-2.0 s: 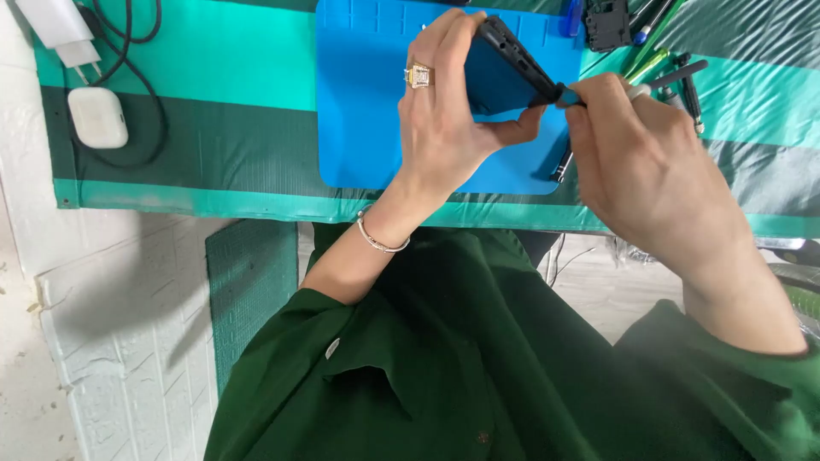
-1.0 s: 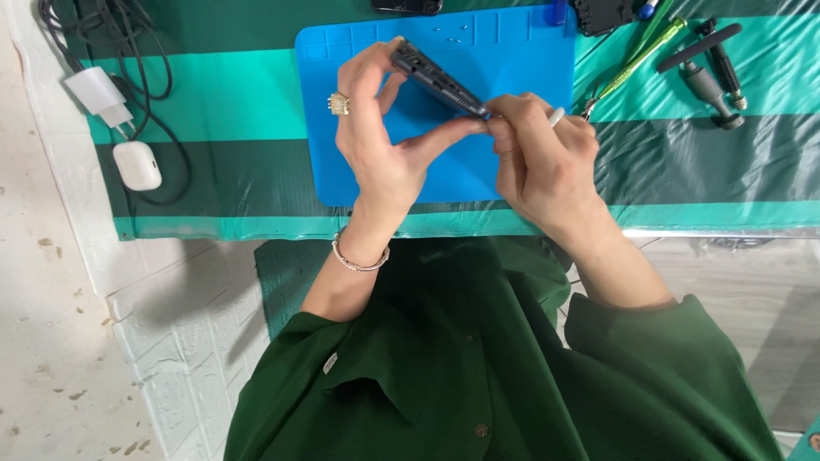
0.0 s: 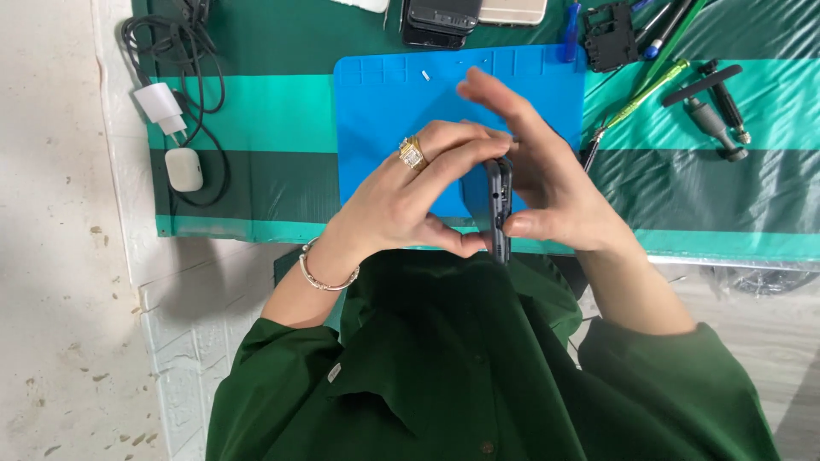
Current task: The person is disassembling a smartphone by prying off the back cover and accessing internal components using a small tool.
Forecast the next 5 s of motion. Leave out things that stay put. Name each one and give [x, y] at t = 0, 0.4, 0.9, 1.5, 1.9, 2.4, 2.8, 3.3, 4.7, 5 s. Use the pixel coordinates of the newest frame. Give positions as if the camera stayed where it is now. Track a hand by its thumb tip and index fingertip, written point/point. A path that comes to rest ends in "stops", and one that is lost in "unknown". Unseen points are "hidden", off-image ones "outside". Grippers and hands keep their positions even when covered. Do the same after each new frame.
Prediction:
black Samsung smartphone: [495, 205] [499, 215] [487, 204] [500, 194] [530, 159] [512, 160] [513, 152] [512, 151] [521, 174] [529, 181]
left hand: [498, 235]/[498, 151] [495, 243]/[498, 160] [485, 260]/[495, 141] [457, 298]/[513, 150] [460, 221]/[505, 148] [439, 249]/[485, 164] [437, 226]/[480, 164] [436, 234]/[477, 174] [487, 303]/[482, 208] [487, 305]/[479, 225]
right hand: [514, 228]/[477, 81] [514, 231]/[470, 138] [494, 249]/[503, 149] [488, 236]/[520, 171] [502, 187]/[523, 190] [492, 191]/[492, 207] [492, 203]/[495, 204] [482, 213]/[497, 209] [564, 197]/[544, 215] [578, 212]/[565, 215]

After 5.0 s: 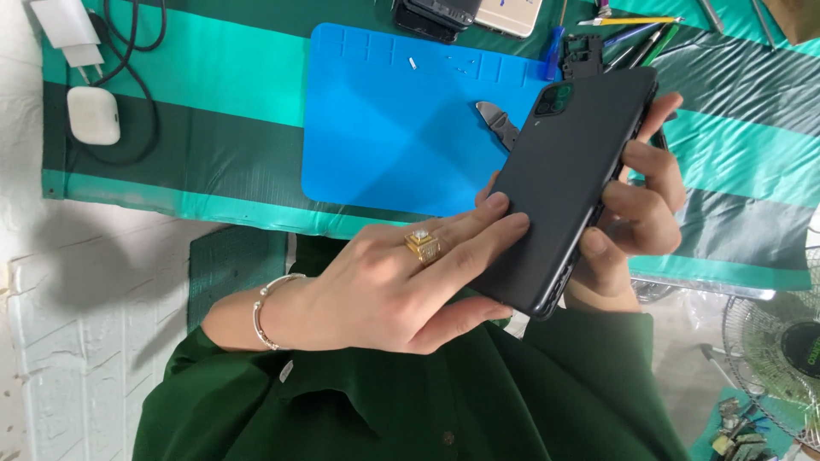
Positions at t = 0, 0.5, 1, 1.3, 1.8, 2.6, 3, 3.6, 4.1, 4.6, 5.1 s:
black Samsung smartphone: [564, 187] [573, 203] [544, 188] [523, 180] [539, 177] [564, 185] [572, 196] [593, 221] [590, 223] [585, 212] [585, 219]
left hand: [507, 308]/[514, 226] [506, 332]/[513, 243] [506, 306]/[505, 230] [490, 275]/[493, 230] [465, 249]/[472, 213] [433, 221]/[460, 190] [429, 229]/[452, 198] [414, 228]/[451, 211] [414, 227]/[441, 208] [419, 231]/[448, 204] [426, 235]/[451, 217]
right hand: [598, 223]/[593, 224] [589, 245]/[576, 244] [601, 192]/[591, 212] [576, 190]/[560, 187] [560, 178]/[562, 178] [507, 218]/[546, 189] [497, 237]/[547, 207] [510, 258]/[546, 234] [491, 264]/[535, 240] [497, 236]/[531, 229] [497, 256]/[532, 235]

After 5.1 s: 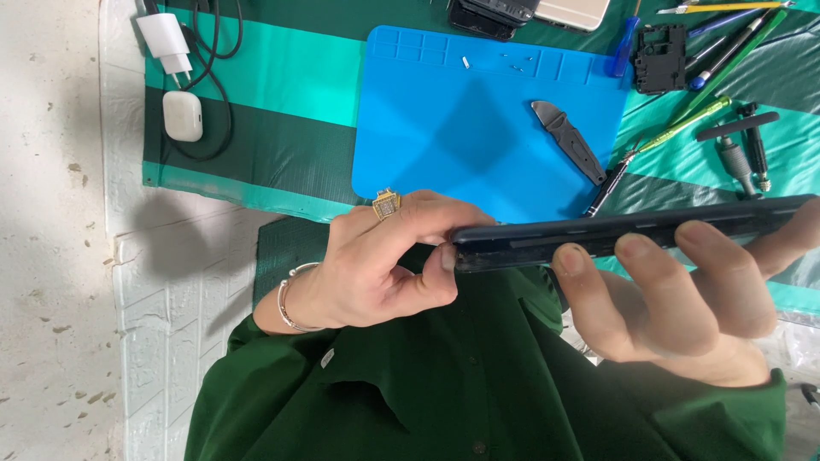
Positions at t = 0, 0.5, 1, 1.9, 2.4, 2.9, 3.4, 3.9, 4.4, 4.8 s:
black Samsung smartphone: [630, 233] [630, 222] [647, 215] [702, 169] [686, 172] [585, 106] [569, 104] [557, 120] [557, 111] [574, 112]
left hand: [452, 238]/[479, 221] [455, 241]/[464, 216] [611, 294]/[641, 244] [537, 242]/[556, 202] [548, 259]/[561, 214] [522, 219]/[530, 133] [514, 196]/[528, 126] [486, 194]/[507, 158] [478, 188]/[508, 156] [480, 190]/[508, 160]
right hand: [533, 264]/[569, 246] [545, 251]/[581, 237] [588, 230]/[677, 131] [592, 158]/[610, 107] [583, 150]/[585, 113] [577, 149]/[587, 79] [555, 141]/[587, 68] [562, 125]/[575, 71] [535, 150]/[576, 69] [523, 169]/[584, 68]

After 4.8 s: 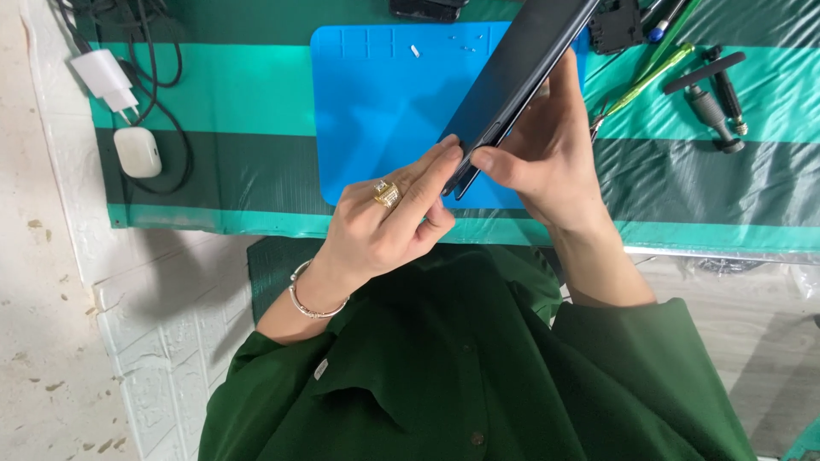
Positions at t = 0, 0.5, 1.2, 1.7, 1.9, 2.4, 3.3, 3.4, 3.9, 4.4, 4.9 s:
black Samsung smartphone: [515, 90] [512, 100] [483, 105] [427, 131] [431, 142] [449, 167] [477, 236] [485, 244] [479, 238] [458, 236] [399, 156]
left hand: [434, 185]/[455, 151] [418, 178]/[451, 150] [449, 205]/[455, 125] [395, 192]/[372, 37] [437, 191]/[428, 68] [456, 234]/[451, 142] [480, 286]/[474, 184] [491, 293]/[486, 187] [510, 289]/[529, 260] [530, 320]/[542, 302] [452, 222]/[392, 68]
right hand: [474, 157]/[519, 40] [475, 153]/[509, 61] [456, 183]/[482, 73] [423, 217]/[436, 75] [431, 215]/[438, 80] [436, 234]/[457, 131] [450, 257]/[484, 168] [450, 260]/[491, 172] [465, 216]/[469, 206] [511, 255]/[500, 242] [551, 325]/[571, 321]

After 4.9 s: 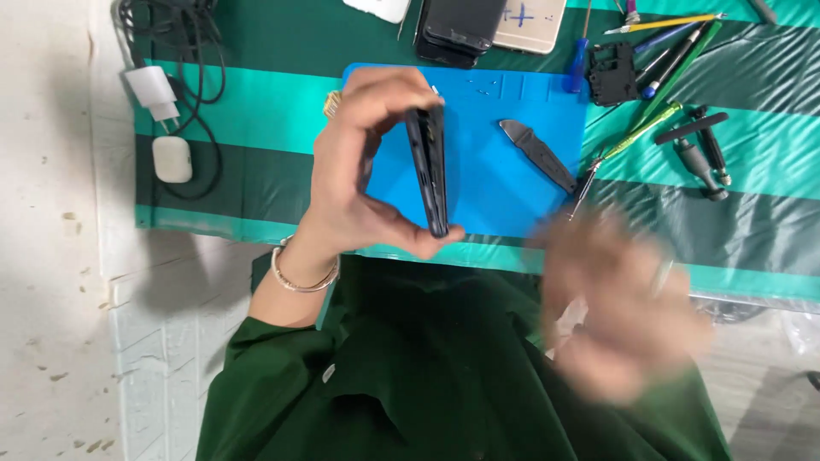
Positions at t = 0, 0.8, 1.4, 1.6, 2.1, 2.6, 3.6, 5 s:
black Samsung smartphone: [429, 169] [446, 47] [437, 91] [438, 103] [441, 106] [442, 106] [437, 115] [439, 113]
black-handled pry blade: [538, 154] [538, 154] [541, 150] [538, 160] [515, 164] [489, 159] [482, 155] [476, 153]
left hand: [469, 229]/[431, 98] [477, 98]/outside [463, 134]/[431, 61] [462, 156]/[423, 68] [468, 163]/[442, 78] [467, 159]/[440, 80] [463, 151]/[430, 93] [460, 151]/[433, 94]
right hand: [551, 322]/[570, 315] [589, 400]/[582, 409] [554, 160]/[543, 139] [526, 154]/[512, 152] [508, 161]/[499, 149] [489, 159]/[483, 146] [481, 160]/[485, 147] [478, 153]/[477, 150]

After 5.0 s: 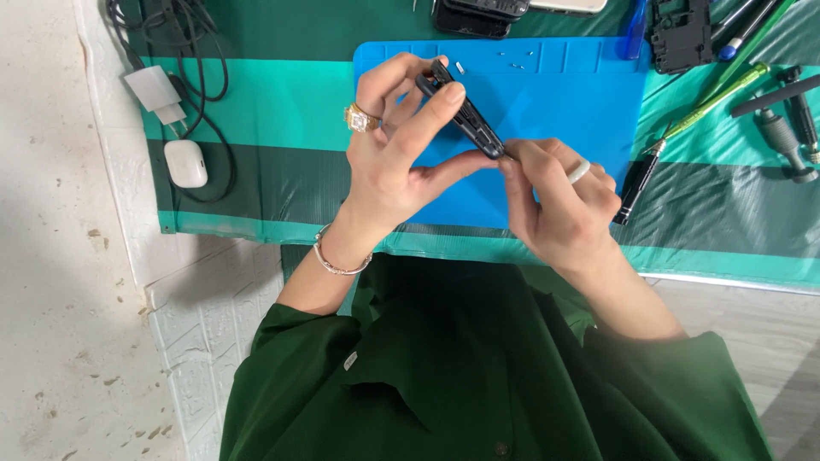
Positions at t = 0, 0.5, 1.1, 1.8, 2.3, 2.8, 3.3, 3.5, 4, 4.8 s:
black Samsung smartphone: [464, 113] [453, 115] [467, 113] [457, 101] [463, 109] [464, 111] [435, 112] [448, 139] [501, 164] [531, 165]
black-handled pry blade: [510, 156] [499, 155] [514, 161] [495, 151] [508, 151] [511, 149] [527, 132] [543, 163] [543, 163] hidden
left hand: [490, 151]/[456, 95] [488, 154]/[450, 95] [489, 145]/[456, 93] [487, 140]/[448, 86] [489, 141]/[458, 99] [482, 136]/[454, 100] [471, 155]/[417, 80] [470, 182]/[429, 66] [527, 210]/[501, 95] [536, 234]/[542, 174]
right hand: [512, 156]/[510, 151] [512, 150]/[508, 149] [502, 163]/[522, 159] [503, 149]/[502, 141] [513, 153]/[503, 147] [514, 153]/[503, 162] [499, 153]/[523, 85] [503, 213]/[521, 77] [499, 243]/[512, 92] [513, 246]/[533, 116]

